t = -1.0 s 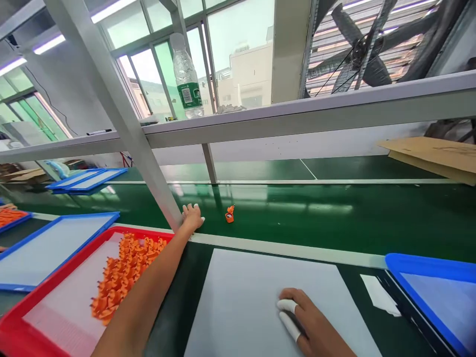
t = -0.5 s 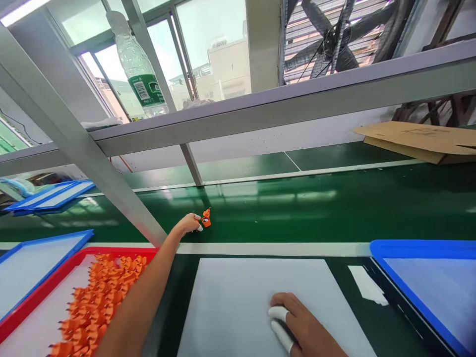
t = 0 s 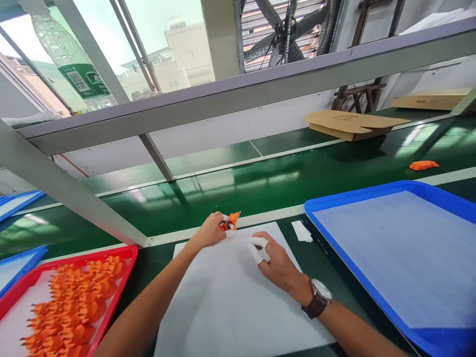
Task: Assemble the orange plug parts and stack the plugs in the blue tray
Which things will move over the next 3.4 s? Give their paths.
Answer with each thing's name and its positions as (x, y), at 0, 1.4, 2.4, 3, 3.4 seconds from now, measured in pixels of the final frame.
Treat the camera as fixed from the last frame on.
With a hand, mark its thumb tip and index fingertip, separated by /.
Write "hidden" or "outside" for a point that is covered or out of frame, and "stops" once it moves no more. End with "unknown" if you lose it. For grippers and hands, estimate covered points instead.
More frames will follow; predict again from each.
orange plug: hidden (201, 284) (215, 282) (218, 284) (220, 287)
right hand: (257, 251)/(247, 246) (238, 317)/(230, 284) (223, 292)/(217, 277) (225, 287)/(219, 278) (224, 290)/(218, 283)

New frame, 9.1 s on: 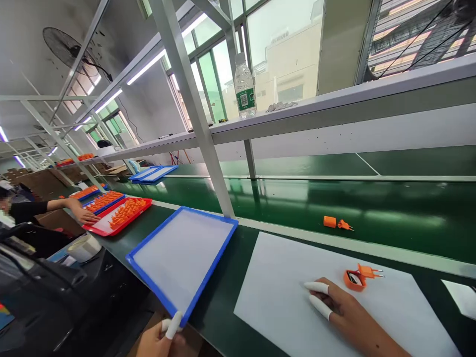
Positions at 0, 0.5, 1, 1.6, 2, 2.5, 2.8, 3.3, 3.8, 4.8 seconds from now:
orange plug: (335, 223) (335, 223) (335, 223) (317, 214) (328, 261) (315, 279) (311, 272) (317, 267) (322, 269) (324, 269)
blue tray with white liner: (184, 256) (183, 251) (187, 248) (193, 245) stops
left hand: (182, 319)/(178, 321) (204, 304)/(204, 292) unknown
right hand: (314, 298)/(304, 288) (314, 298)/(303, 289) (320, 301)/(313, 302) (321, 304)/(319, 304) (327, 278)/(322, 260) (328, 270)/(322, 271) (330, 273)/(321, 280) (326, 287)/(321, 269) (327, 283)/(322, 271) (328, 288)/(320, 280)

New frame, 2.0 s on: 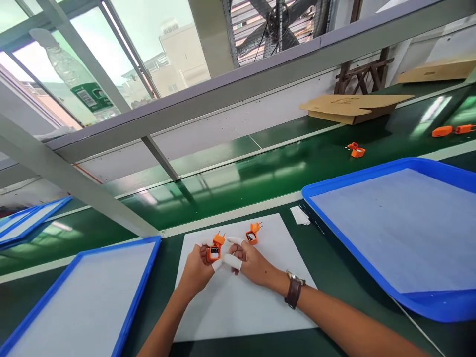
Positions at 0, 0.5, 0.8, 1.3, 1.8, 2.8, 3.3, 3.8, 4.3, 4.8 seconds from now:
orange plug: (215, 249) (211, 270) (208, 266) (211, 259) (215, 259) (218, 258) (220, 260) (219, 262) (216, 265) (158, 243)
left hand: (223, 260)/(214, 246) (211, 279)/(222, 259) (224, 274)/(219, 255) (217, 268)/(222, 253) (223, 270)/(225, 252) (223, 268)/(227, 256) (228, 270)/(227, 252) (227, 271)/(228, 253) (225, 272)/(222, 254) (169, 247)/(160, 236)
right hand: (225, 259)/(226, 242) (226, 251)/(228, 251) (228, 253)/(227, 260) (229, 265)/(225, 251) (229, 261)/(226, 253) (231, 265)/(225, 262) (232, 264)/(227, 259) (230, 259)/(228, 261) (232, 267)/(227, 253) (230, 265)/(227, 256)

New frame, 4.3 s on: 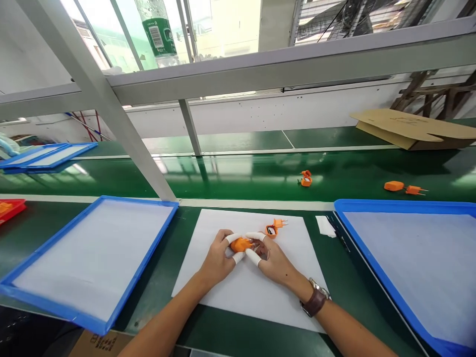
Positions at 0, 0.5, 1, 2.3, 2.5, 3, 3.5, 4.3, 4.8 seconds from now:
orange plug: (240, 244) (188, 206) (156, 207) (152, 206) stops
orange plug: (306, 178) (306, 178) (306, 178) (306, 178) (306, 178) (298, 172) (271, 241) (245, 233) (245, 236)
left hand: (240, 252)/(243, 236) (192, 214)/(185, 201) (164, 210)/(159, 206) (229, 211)/(229, 199) (256, 190)/(249, 181) (253, 186)/(247, 182) (236, 246)/(242, 238) (239, 252)/(243, 237) (236, 251)/(244, 243)
right hand: (250, 251)/(247, 236) (249, 248)/(246, 239) (250, 250)/(245, 241) (253, 255)/(244, 248) (253, 254)/(245, 245) (254, 253)/(250, 250) (251, 236)/(247, 234) (250, 246)/(248, 241) (249, 251)/(246, 247)

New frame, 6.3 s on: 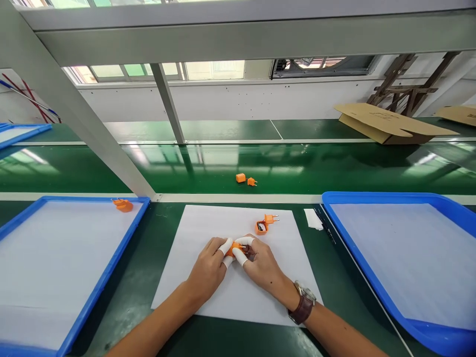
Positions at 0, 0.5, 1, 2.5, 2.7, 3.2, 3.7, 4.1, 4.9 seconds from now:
orange plug: (235, 249) (228, 245) (83, 206) (111, 211) stops
orange plug: (245, 179) (245, 179) (245, 179) (254, 241) (251, 253) (234, 246) (235, 243) (237, 241) (232, 246)
left hand: (229, 253)/(237, 240) (230, 252)/(232, 237) (101, 208)/(94, 204) (229, 241)/(224, 224) (233, 255)/(233, 234) (228, 250)/(231, 240) (229, 246)/(228, 242) (229, 252)/(234, 236) (229, 252)/(234, 237)
right hand: (237, 248)/(234, 245) (242, 238)/(236, 243) (238, 250)/(233, 243) (243, 236)/(239, 227) (238, 243)/(238, 230) (238, 251)/(233, 240) (240, 252)/(232, 242) (241, 247)/(236, 240) (239, 245)/(234, 239)

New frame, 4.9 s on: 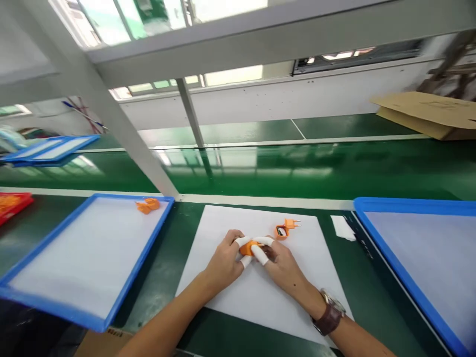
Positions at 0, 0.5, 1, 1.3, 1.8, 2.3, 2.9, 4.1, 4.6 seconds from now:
orange plug: (285, 229) (285, 229) (285, 229) (285, 229) (270, 220) (252, 241) (254, 243) (242, 232) (112, 203)
orange plug: (249, 248) (124, 212) (135, 218) (146, 213) stops
left hand: (246, 253)/(251, 239) (136, 215)/(126, 211) (147, 217)/(137, 213) (224, 232)/(225, 219) (279, 234)/(275, 220) (247, 248)/(253, 233) (248, 251)/(254, 233) (245, 238)/(242, 226) (120, 205)/(116, 203)
right hand: (256, 247)/(252, 241) (254, 251)/(249, 243) (255, 257)/(247, 249) (248, 270)/(244, 270) (252, 270)/(251, 272) (260, 246)/(258, 233) (260, 248)/(258, 237) (271, 232)/(263, 237) (261, 246)/(254, 245)

